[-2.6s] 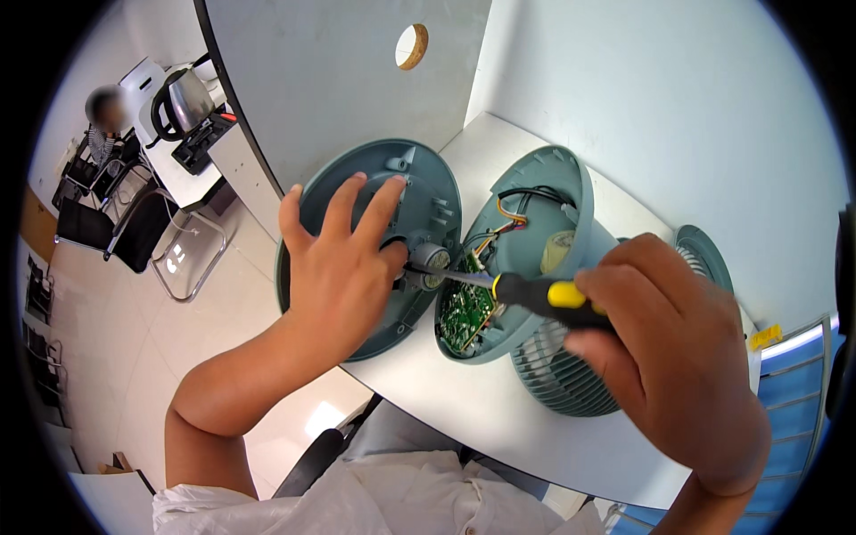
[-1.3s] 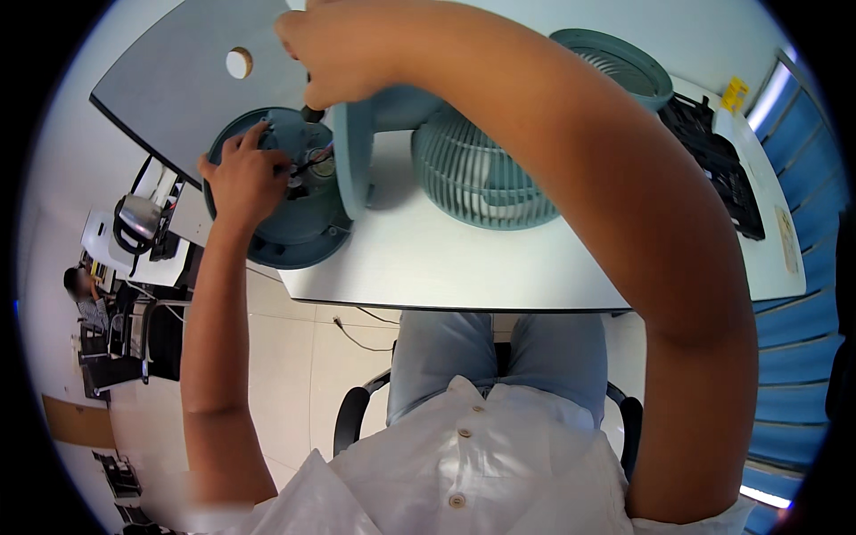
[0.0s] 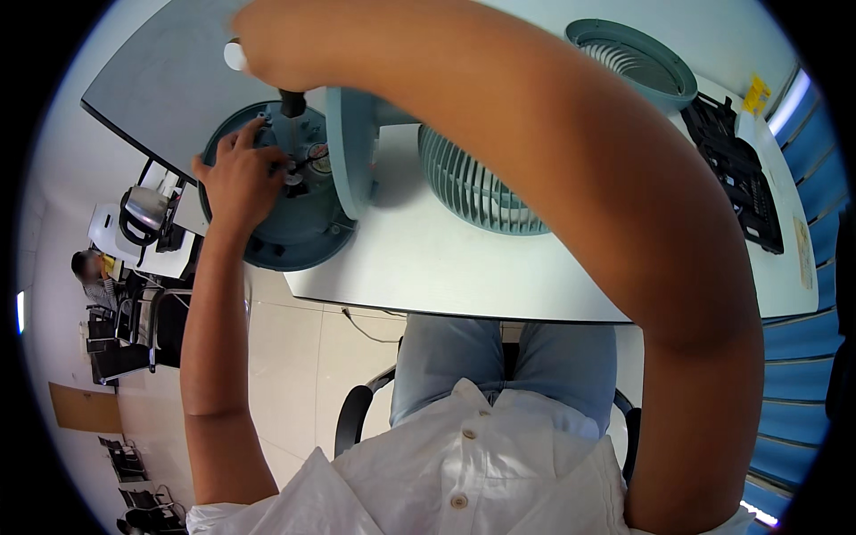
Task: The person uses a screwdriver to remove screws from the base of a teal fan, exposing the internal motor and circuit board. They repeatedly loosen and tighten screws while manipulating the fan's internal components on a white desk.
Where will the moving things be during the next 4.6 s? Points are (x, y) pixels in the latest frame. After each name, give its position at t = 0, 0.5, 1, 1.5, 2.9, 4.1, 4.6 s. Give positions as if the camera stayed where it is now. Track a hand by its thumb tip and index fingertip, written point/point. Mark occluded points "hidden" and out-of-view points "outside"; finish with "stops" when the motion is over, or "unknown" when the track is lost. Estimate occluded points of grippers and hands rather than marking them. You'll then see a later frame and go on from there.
black and yellow screwdriver: (293, 104) (311, 80) (299, 117) (318, 138) (300, 86) (305, 102) (294, 77)
left hand: (271, 178)/(279, 167) (280, 190)/(285, 173) (289, 198)/(291, 181) (288, 199)/(290, 186) (276, 212)/(275, 187) (281, 203)/(279, 178) (284, 202)/(281, 176)
right hand: (298, 70)/(292, 52) (331, 76)/(318, 55) (329, 119)/(340, 74) (378, 148)/(341, 105) (336, 81)/(325, 61) (329, 106)/(311, 91) (307, 90)/(326, 78)

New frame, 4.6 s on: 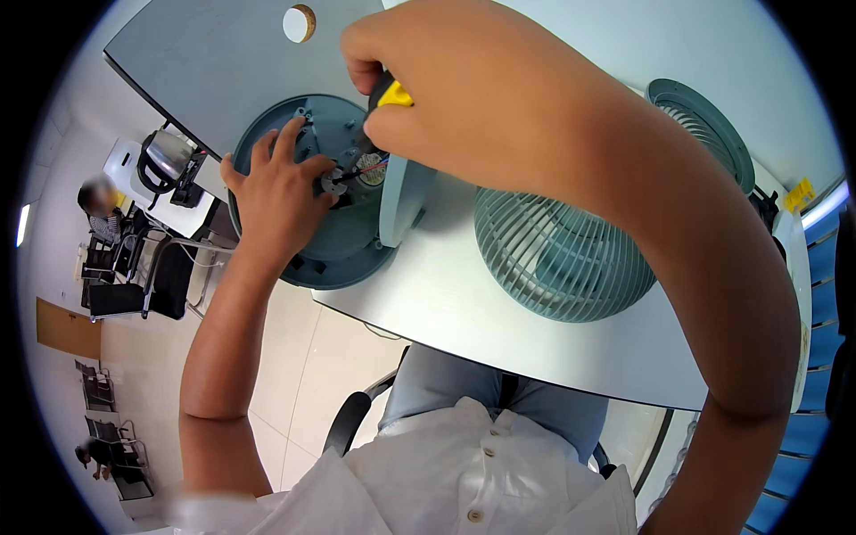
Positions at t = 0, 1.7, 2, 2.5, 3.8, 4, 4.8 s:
black and yellow screwdriver: (381, 104) (755, 333) (769, 372) (760, 398) (661, 386) (655, 381) (645, 384)
small metal screw: hidden hidden hidden hidden (534, 324) (524, 321) (511, 328)
left hand: (321, 202)/(322, 174) (680, 248)/(705, 240) (667, 195)/(663, 196) (642, 188)/(640, 188) (517, 323)/(521, 315) (506, 321)/(512, 312) (487, 326)/(495, 317)
right hand: (399, 132)/(420, 113) (758, 383)/(769, 371) (760, 424)/(775, 414) (746, 446)/(763, 437) (700, 429)/(716, 403) (696, 425)/(712, 400) (679, 430)/(704, 407)

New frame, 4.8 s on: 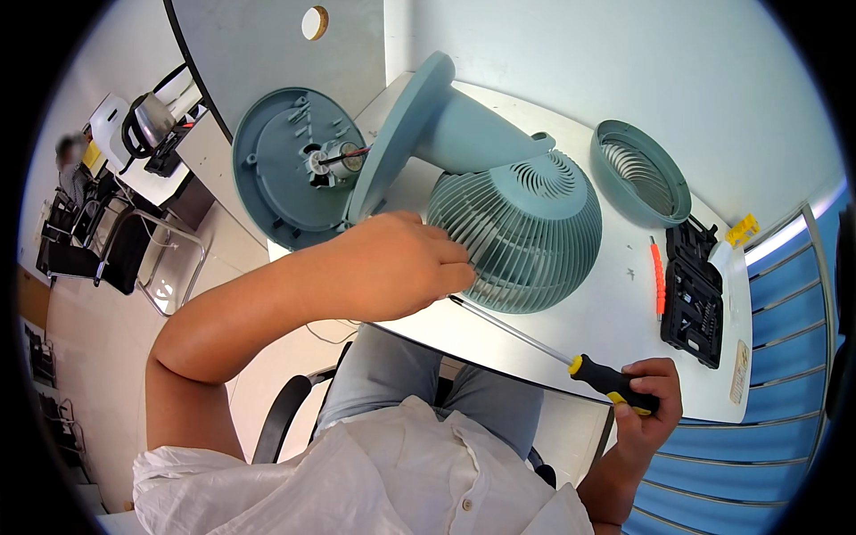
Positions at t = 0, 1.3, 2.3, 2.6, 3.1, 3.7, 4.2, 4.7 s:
black and yellow screwdriver: (574, 364) (403, 114) (375, 139) (374, 186) (368, 203) (370, 200) (378, 209) (439, 322)
small metal screw: (452, 298) (320, 132) hidden hidden hidden hidden hidden hidden
left hand: (432, 296)/(439, 286) (300, 175)/(309, 111) (296, 176)/(314, 129) (299, 178)/(307, 144) (294, 179)/(282, 158) (298, 180)/(283, 158) (302, 178)/(302, 146) (300, 174)/(301, 145)
right hand: (610, 406)/(634, 385) (484, 130)/(446, 94) (432, 181)/(400, 139) (432, 246)/(409, 194) (418, 255)/(403, 217) (420, 257)/(408, 214) (425, 278)/(414, 221) (470, 364)/(469, 330)

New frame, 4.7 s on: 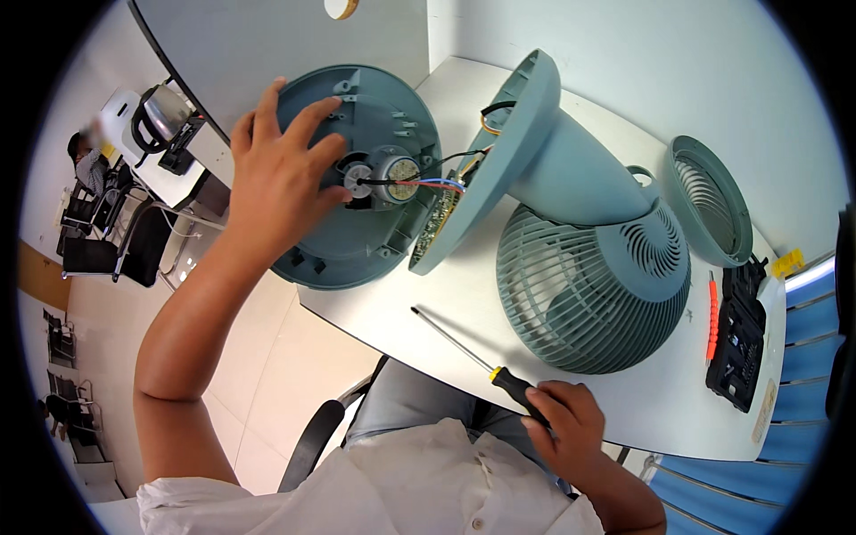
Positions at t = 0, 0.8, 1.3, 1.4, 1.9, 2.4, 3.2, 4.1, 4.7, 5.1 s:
black and yellow screwdriver: (495, 373) (517, 353) (494, 348) (482, 338) (476, 330) (496, 354) (515, 375) (581, 393) (594, 223) (437, 205)
round teal fan base plate with small motor: (350, 178) (362, 177) (367, 173) (366, 173) (366, 175) (366, 176) (348, 175) (346, 176) (363, 155) (369, 161)
left hand: (330, 189)/(330, 156) (343, 181)/(344, 144) (347, 178)/(352, 136) (348, 177)/(353, 134) (351, 179)/(356, 136) (351, 176)/(356, 141) (422, 303)/(426, 295) (310, 202)/(267, 168) (307, 177)/(274, 134) (312, 164)/(305, 112)
right hand: (523, 418)/(528, 388) (525, 398)/(523, 361) (515, 403)/(506, 368) (510, 394)/(499, 359) (506, 383)/(494, 349) (519, 407)/(511, 372) (541, 423)/(533, 392) (597, 443)/(602, 409) (667, 341)/(674, 277) (543, 244)/(508, 196)

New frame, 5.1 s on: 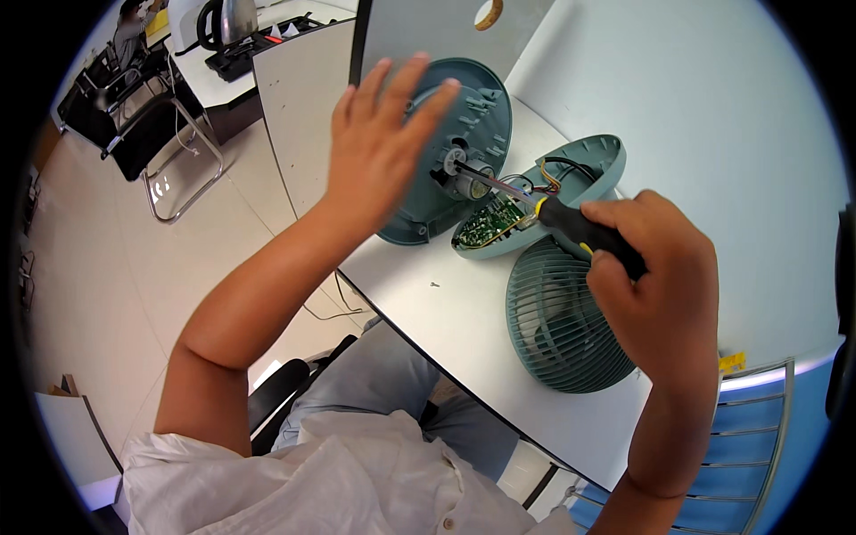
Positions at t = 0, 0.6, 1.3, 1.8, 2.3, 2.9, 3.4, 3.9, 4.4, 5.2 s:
black and yellow screwdriver: (546, 210) (553, 201) (573, 174) (558, 199) (567, 184) (536, 221) (545, 211) (560, 239) (630, 255) (582, 308)
round teal fan base plate with small motor: (439, 152) (434, 182) (436, 161) (427, 158) (421, 172) (426, 156) (405, 184) (404, 178) (422, 163) (434, 164)
left hand: (408, 131)/(437, 88) (439, 157)/(470, 128) (421, 178)/(451, 139) (408, 216)/(441, 163) (429, 161)/(473, 93) (419, 174)/(436, 92) (434, 152)/(470, 81) (442, 125)/(437, 62) (455, 96)/(461, 35) (445, 147)/(507, 80)
right hand: (606, 258)/(594, 223) (620, 247)/(605, 213) (633, 213)/(619, 187) (615, 253)/(610, 230) (617, 216)/(607, 188) (571, 292)/(580, 254) (585, 273)/(583, 236) (608, 312)/(613, 264) (563, 320)/(597, 266) (558, 372)/(583, 327)

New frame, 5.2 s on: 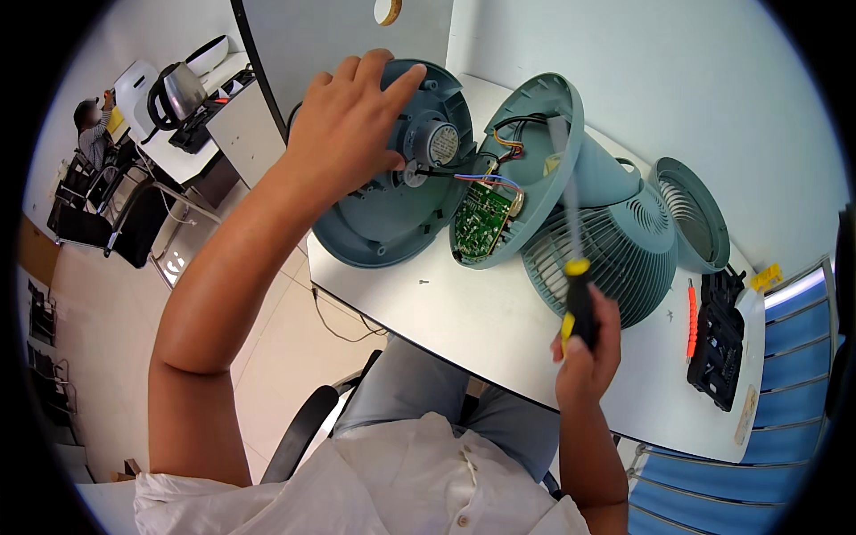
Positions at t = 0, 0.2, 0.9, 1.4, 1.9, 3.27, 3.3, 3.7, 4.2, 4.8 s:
black and yellow screwdriver: (576, 265) (544, 268) (512, 221) (507, 223) (509, 216) stops
left hand: (388, 148)/(417, 63) (390, 159)/(404, 61) (392, 162)/(413, 62) (394, 145)/(427, 72) (388, 140)/(422, 85) (400, 151)/(428, 106) stops
right hand: (569, 339)/(583, 285) (575, 351)/(585, 291) (572, 286)/(560, 239) (565, 284)/(553, 236) (580, 289)/(556, 230) (554, 281)/(550, 216) (553, 281)/(550, 216) (561, 258)/(554, 216) (566, 275)/(556, 229) (570, 284)/(566, 235)

